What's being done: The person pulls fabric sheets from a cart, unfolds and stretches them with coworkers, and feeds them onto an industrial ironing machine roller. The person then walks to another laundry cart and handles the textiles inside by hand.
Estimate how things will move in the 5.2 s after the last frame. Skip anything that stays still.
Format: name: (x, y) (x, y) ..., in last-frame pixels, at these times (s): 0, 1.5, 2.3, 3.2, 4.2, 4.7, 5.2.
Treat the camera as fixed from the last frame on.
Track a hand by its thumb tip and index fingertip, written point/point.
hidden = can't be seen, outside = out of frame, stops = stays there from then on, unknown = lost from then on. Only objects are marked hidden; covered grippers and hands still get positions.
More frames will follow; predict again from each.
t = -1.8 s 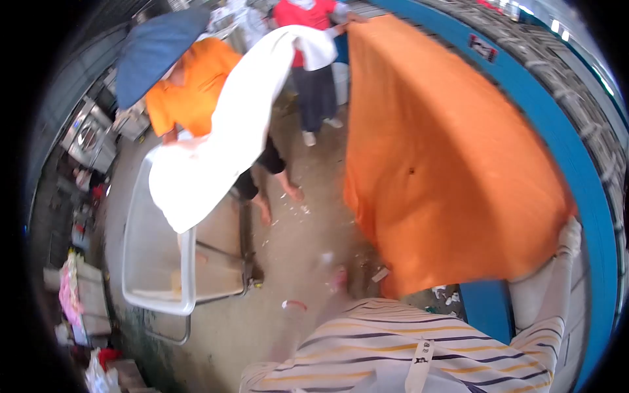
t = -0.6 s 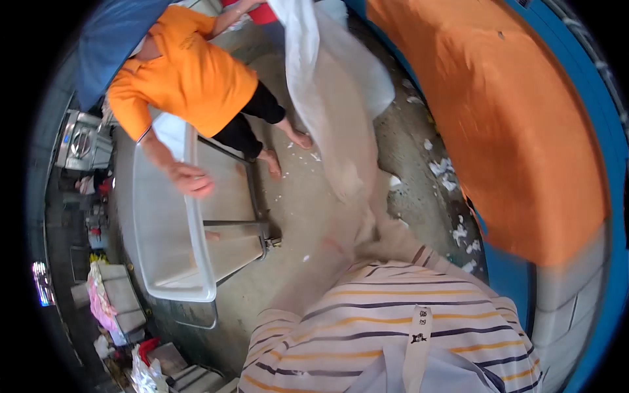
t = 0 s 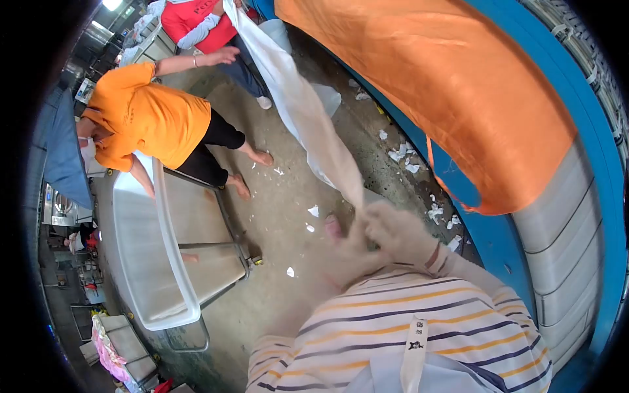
white fabric sheet: (300, 113) (374, 105) (396, 83) (394, 90) (394, 90) (394, 90) hidden
white fabric sheet: hidden (154, 196) (154, 196) (196, 143) (344, 114) (335, 134) (297, 123)
left hand: (377, 229)/(377, 210) (324, 254)/(317, 254) (298, 256)/(290, 250) (233, 193)/(218, 181) (387, 202)/(395, 188) (356, 234)/(360, 215) (405, 270)/(415, 262)
right hand: (372, 226)/(368, 214) (542, 179)/(542, 167) (503, 145)/(510, 129) (431, 184)/(435, 169) (416, 204)/(409, 161) (429, 185)/(417, 173) (368, 215)/(351, 203)

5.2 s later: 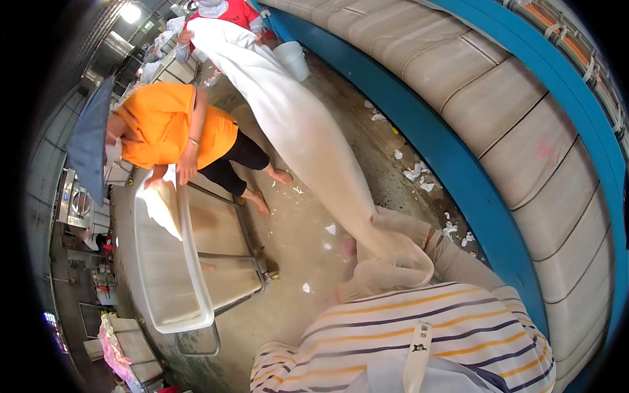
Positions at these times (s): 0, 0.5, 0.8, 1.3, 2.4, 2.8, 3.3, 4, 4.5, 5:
white fabric sheet: (310, 142) (349, 189) (399, 171) (398, 109) (380, 71) (415, 74) (415, 74) (415, 74) hidden hidden
cream fabric sheet: (162, 206) (162, 206) (162, 206) (162, 206) (162, 206) (158, 135) (289, 117) (285, 133) (341, 119) (410, 77)
left hand: (408, 278)/(417, 270) (381, 281)/(385, 268) (401, 273)/(411, 252) (445, 263)/(458, 245) (157, 242)/(149, 258) (155, 184)/(141, 181) (306, 194)/(322, 181) (330, 209)/(339, 197) (366, 215)/(370, 192) (484, 189)/(491, 177)
right hand: (372, 225)/(358, 215) (424, 219)/(420, 206) (521, 168)/(512, 144) (565, 158)/(569, 153) (441, 100)/(440, 83) (327, 213)/(321, 205) (337, 183)/(343, 149) (323, 162)/(314, 158) (442, 164)/(435, 157) (544, 137)/(548, 123)

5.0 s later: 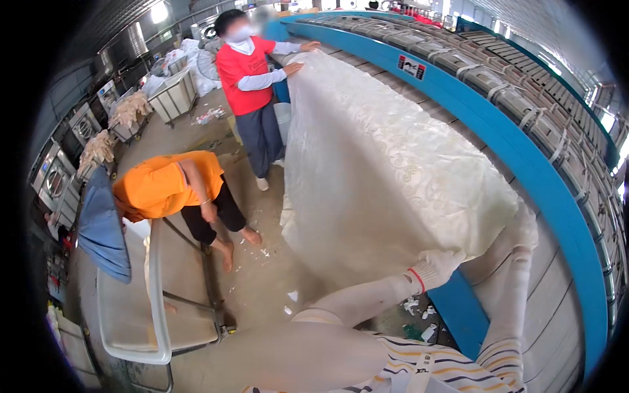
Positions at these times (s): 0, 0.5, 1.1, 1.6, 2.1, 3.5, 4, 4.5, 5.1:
cream fabric sheet: hidden (148, 210) (148, 210) (173, 194) (247, 225) (335, 301) (424, 251) (416, 218) (362, 166)
left hand: (450, 265)/(457, 254) (379, 313)/(384, 304) (166, 281)/(132, 280) (151, 256)/(123, 250) (284, 290)/(293, 286) (290, 353)/(295, 350) (333, 349)/(334, 342) (310, 359)/(306, 354) (204, 324)/(182, 329)
right hand: (508, 216)/(512, 203) (488, 209)/(493, 189) (451, 280)/(455, 278) (346, 305)/(348, 298) (319, 315)/(316, 296) (430, 288)/(426, 282) (532, 252)/(528, 246) (492, 240)/(506, 226) (455, 216)/(460, 193)

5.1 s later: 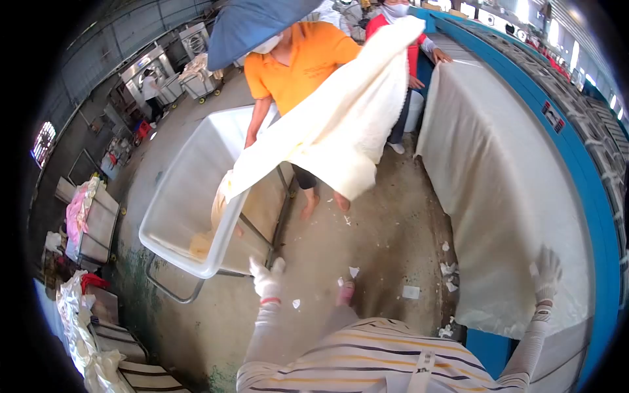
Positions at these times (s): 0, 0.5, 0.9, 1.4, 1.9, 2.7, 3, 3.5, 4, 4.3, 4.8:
cream fabric sheet: (506, 187) (459, 133) (459, 133) (459, 133) (459, 133) hidden hidden hidden hidden hidden hidden
cream fabric sheet: (334, 118) (311, 152) (358, 147) (388, 136) (419, 187) (460, 232) (469, 239) (438, 249) (484, 260) (435, 245) (505, 235)
left hand: (282, 261)/(252, 256) (243, 194)/(216, 169) (312, 226)/(300, 217) (385, 193)/(385, 187) (417, 189)/(421, 177) (419, 242)/(456, 249) (437, 255)/(461, 254) (377, 193)/(398, 194) (416, 300)/(435, 285) (394, 315)/(409, 308) (443, 388)/(455, 383)
right hand: (543, 268)/(556, 249) (422, 258)/(423, 246) (396, 289)/(399, 279) (398, 291)/(414, 278) (438, 267)/(441, 257) (494, 297)/(493, 276) (502, 311)/(506, 291) (463, 381)/(465, 370) (452, 345)/(467, 313) (459, 315)/(458, 306) (570, 309)/(568, 304)

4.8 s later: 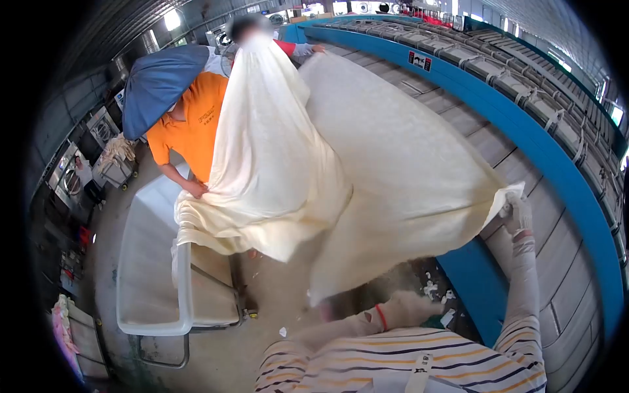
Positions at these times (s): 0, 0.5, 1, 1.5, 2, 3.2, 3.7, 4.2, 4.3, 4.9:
cream fabric sheet: (403, 172) (406, 158) (388, 145) (382, 136) (382, 136) (382, 136) hidden hidden hidden hidden
cream fabric sheet: (265, 162) (265, 162) (265, 162) (303, 162) (353, 173) (375, 208) (404, 179) (403, 159) (406, 161) (445, 161)
torn cream fabric sheet: hidden hidden (258, 166) (258, 166) (258, 166) (258, 166) (258, 166) (258, 166) (258, 166) (272, 149)
left hand: (425, 319)/(435, 311) (284, 313)/(276, 301) (220, 233)/(191, 213) (345, 228)/(340, 206) (392, 200)/(386, 178) (384, 303)/(382, 298) (342, 311)/(337, 307) (266, 274)/(246, 264) (243, 250)/(215, 251) (297, 226)/(292, 216)
right hand: (510, 194)/(506, 192) (509, 175)/(518, 165) (476, 152)/(480, 139) (345, 238)/(341, 226) (387, 236)/(391, 223) (438, 236)/(436, 225) (521, 188)/(522, 183) (488, 179)/(496, 161) (497, 171)/(504, 155) (297, 251)/(295, 237)

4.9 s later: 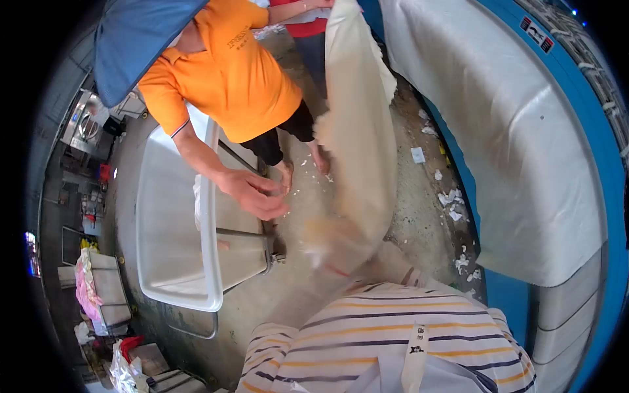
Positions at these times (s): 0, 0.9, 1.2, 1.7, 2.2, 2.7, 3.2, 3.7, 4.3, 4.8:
torn cream fabric sheet: (359, 142) (533, 307) (517, 340) (520, 335) (522, 365) (563, 385) (533, 235) (527, 193) (506, 148) (510, 133)
white fabric sheet: hidden hidden hidden hidden (511, 389) (511, 389) (511, 389) (511, 389) (554, 302) (375, 149)
left hand: (366, 230)/(362, 218) (480, 281)/(479, 246) (472, 327)/(473, 301) (481, 332)/(476, 316) (497, 315)/(508, 290) (516, 294)/(543, 262) (395, 313)/(398, 298) (361, 298)/(358, 288) (259, 211)/(218, 210) (339, 239)/(334, 226)
right hand: (361, 262)/(359, 238) (533, 281)/(521, 267) (481, 328)/(491, 304) (522, 298)/(518, 271) (474, 312)/(487, 284) (574, 343)/(581, 319) (566, 262)/(563, 250) (571, 283)/(572, 273) (565, 249)/(578, 235) (561, 180)/(568, 167)

